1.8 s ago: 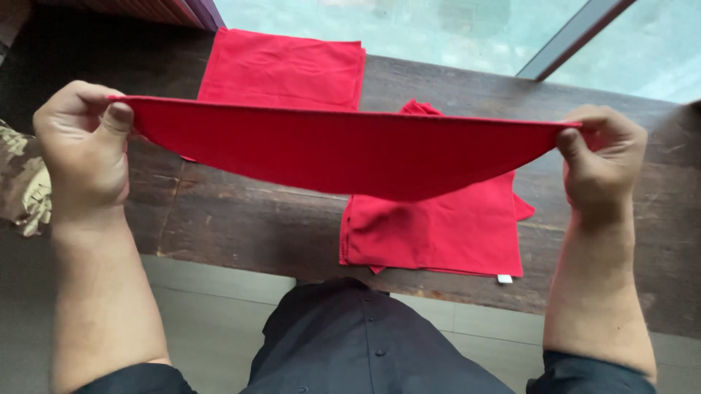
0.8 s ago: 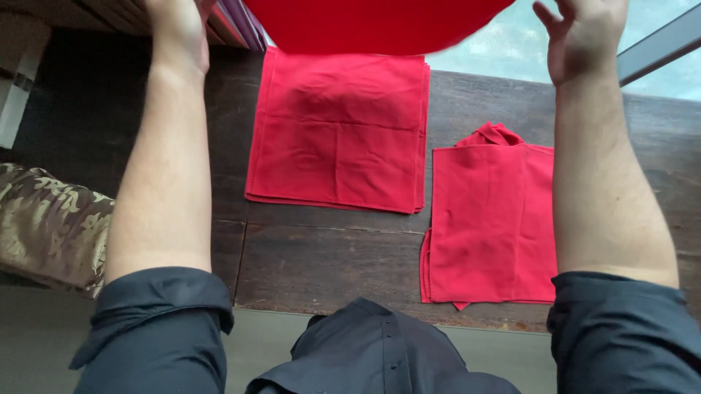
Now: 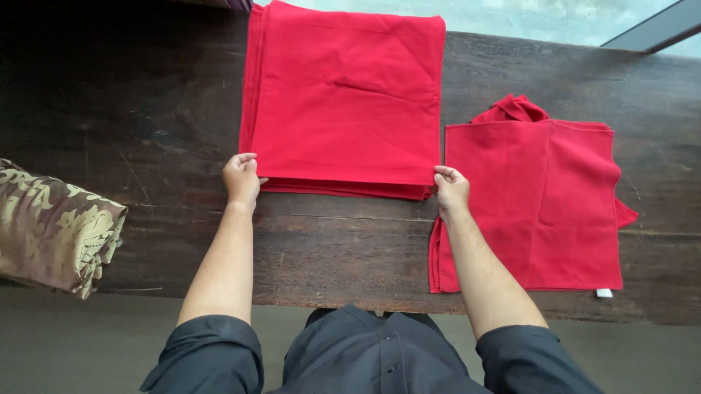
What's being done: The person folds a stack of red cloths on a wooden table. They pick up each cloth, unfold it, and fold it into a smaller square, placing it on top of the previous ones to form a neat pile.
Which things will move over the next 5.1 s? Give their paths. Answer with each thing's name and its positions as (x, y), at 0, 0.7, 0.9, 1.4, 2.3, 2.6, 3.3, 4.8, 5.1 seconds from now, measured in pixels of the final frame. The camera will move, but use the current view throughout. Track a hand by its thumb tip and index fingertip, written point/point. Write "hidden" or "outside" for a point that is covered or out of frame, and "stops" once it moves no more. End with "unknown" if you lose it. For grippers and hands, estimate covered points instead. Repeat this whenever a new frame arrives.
red cloth napkin: (348, 98) (346, 101) (350, 103) (394, 115) stops
red cloth napkin: (533, 206) (533, 206) (533, 206) (510, 197) (523, 195) (578, 202) (484, 181) (479, 265) (491, 270)
left hand: (252, 160)/(254, 154) (245, 175)/(245, 166) (261, 184)/(250, 173) (407, 255)/(403, 252) (427, 249)/(426, 253) (448, 211)/(449, 225) (300, 109)/(297, 97) (525, 345)/(544, 296) (496, 275)/(503, 240)
right hand: (435, 174)/(436, 167) (420, 195)/(421, 180) (421, 208)/(421, 192) (575, 257)/(586, 258) (610, 255)/(605, 254) outside outside (502, 297)/(480, 281) (491, 296)/(493, 292)

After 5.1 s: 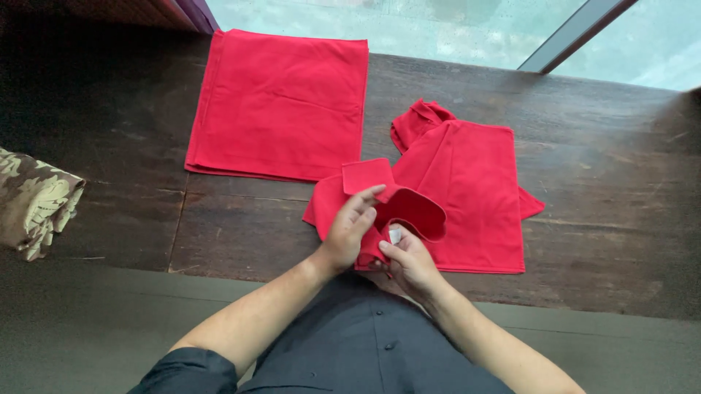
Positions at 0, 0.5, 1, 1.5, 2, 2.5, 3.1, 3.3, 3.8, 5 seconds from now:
red cloth napkin: (367, 208) (315, 177) (272, 133) (277, 23) (275, 53) (285, 101) (282, 105) stops
left hand: (366, 208)/(377, 183) (140, 156)/(135, 151) (117, 53)/(112, 42) outside (164, 93)/(164, 87) (191, 160)/(191, 161) (188, 168)/(185, 166) (197, 176)/(182, 166) (349, 250)/(350, 245) (382, 265)/(382, 258)
right hand: (379, 242)/(382, 240) (454, 204)/(455, 197) (422, 77)/(416, 73) outside (381, 111)/(383, 108) (368, 175)/(372, 176) (363, 186)/(366, 185) (376, 196)/(378, 191) (503, 269)/(516, 269) (521, 227)/(525, 230)

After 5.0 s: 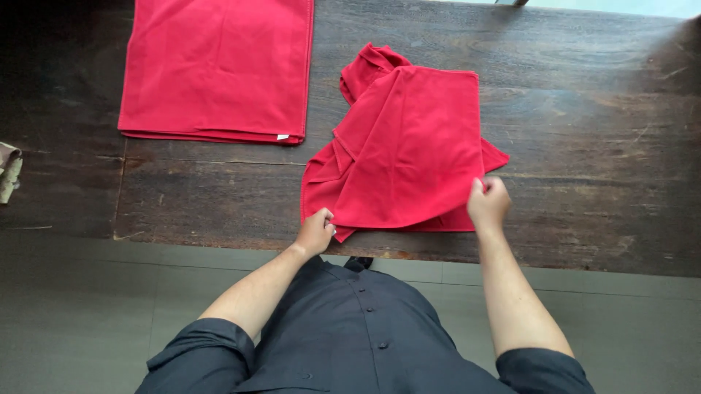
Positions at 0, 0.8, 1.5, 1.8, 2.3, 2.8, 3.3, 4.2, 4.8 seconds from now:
red cloth napkin: (416, 148) (360, 134) (359, 129) (360, 131) (429, 143) (428, 148) (431, 139) (410, 147) (410, 147)
red cloth napkin: (359, 140) (349, 217) (342, 217) (339, 218) (367, 146) (365, 144) (365, 149) (328, 178) (186, 148)
left hand: (332, 227)/(334, 220) (367, 234)/(365, 230) (364, 244)/(363, 240) (361, 246)/(358, 242) (365, 246)/(364, 244) (378, 224)/(376, 227) (386, 221)/(390, 209) (289, 155)/(258, 126) (16, 131)/(34, 124)
right hand: (475, 183)/(479, 186) (375, 235)/(368, 242) (352, 217)/(358, 190) (352, 200)/(352, 198) (445, 217)/(441, 221) (385, 230)/(387, 222) (459, 165)/(460, 163) (358, 233)/(365, 216) (399, 150)/(399, 148)

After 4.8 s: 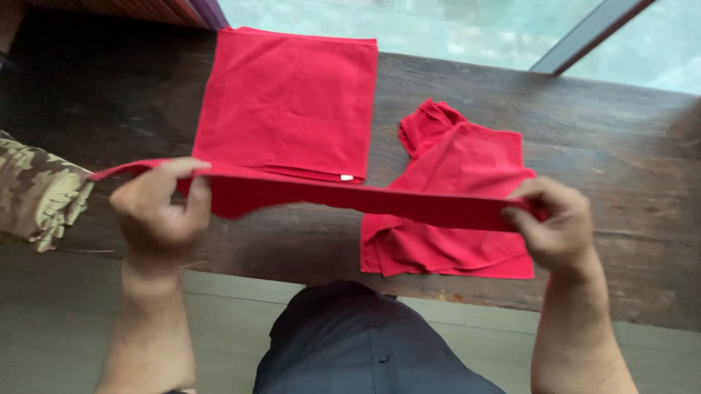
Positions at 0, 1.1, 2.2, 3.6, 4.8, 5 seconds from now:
red cloth napkin: (469, 181) (469, 181) (469, 181) (472, 200) (463, 192) (459, 182)
red cloth napkin: (329, 195) outside (285, 93) (294, 95) stops
right hand: (507, 205)/(511, 203) outside (380, 169)/(380, 163) (469, 257)/(485, 257) (480, 213)/(478, 213) (539, 168)/(536, 181)

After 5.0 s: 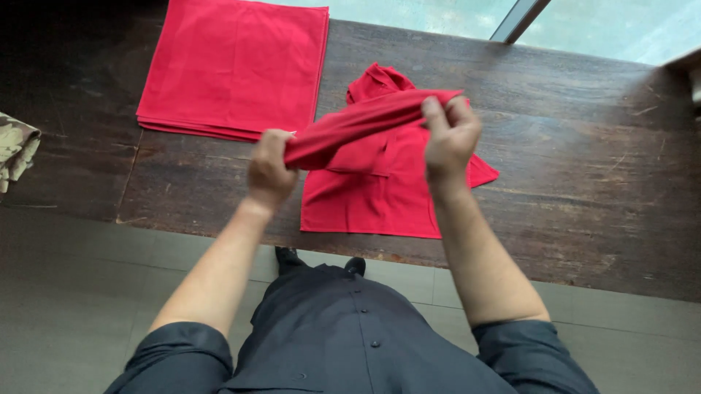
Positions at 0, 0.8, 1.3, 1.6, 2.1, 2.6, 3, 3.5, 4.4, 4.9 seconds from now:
red cloth napkin: (367, 126) (252, 130) (168, 63) outside outside (217, 45) (220, 58) (232, 60) stops
red cloth napkin: (389, 192) (389, 192) (389, 192) (389, 192) (389, 192) (389, 192) (389, 192) (372, 136) (396, 99) (353, 139)
left hand: (289, 153)/(294, 142) (141, 83)/(146, 93) (27, 0)/(36, 1) outside outside (149, 105)/(150, 107) (148, 115)/(149, 117) (163, 147)/(155, 140) (338, 180)/(372, 140) (391, 181)/(405, 183)
right hand: (429, 102)/(428, 116) (440, 107)/(439, 121) (375, 43)/(371, 53) outside outside (321, 122)/(321, 125) (315, 147)/(317, 153) (376, 180)/(386, 178) (358, 176)/(357, 177) (429, 180)/(437, 184)

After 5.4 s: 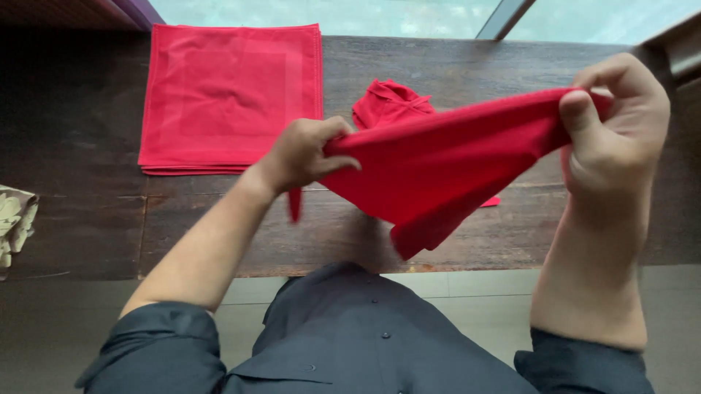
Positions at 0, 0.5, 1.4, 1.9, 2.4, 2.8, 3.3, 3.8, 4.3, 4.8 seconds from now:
red cloth napkin: (438, 164) (215, 107) (266, 169) (289, 182) (134, 103) (42, 56) (150, 43) outside (169, 52) (178, 64)
left hand: (356, 163)/(346, 140) (164, 134)/(177, 134) (209, 142)/(189, 119) (233, 259)/(221, 261) (132, 175)/(139, 178) outside (37, 3)/(46, 3) (22, 2)/outside (137, 136)/(142, 138) (148, 159)/(149, 163)
right hand: (571, 97)/(574, 99) (484, 96)/(485, 101) (396, 132)/(415, 108) (379, 264)/(389, 264) (426, 180)/(424, 185) (412, 79)/(409, 81) outside outside (335, 136)/(333, 142) (334, 162)/(337, 165)

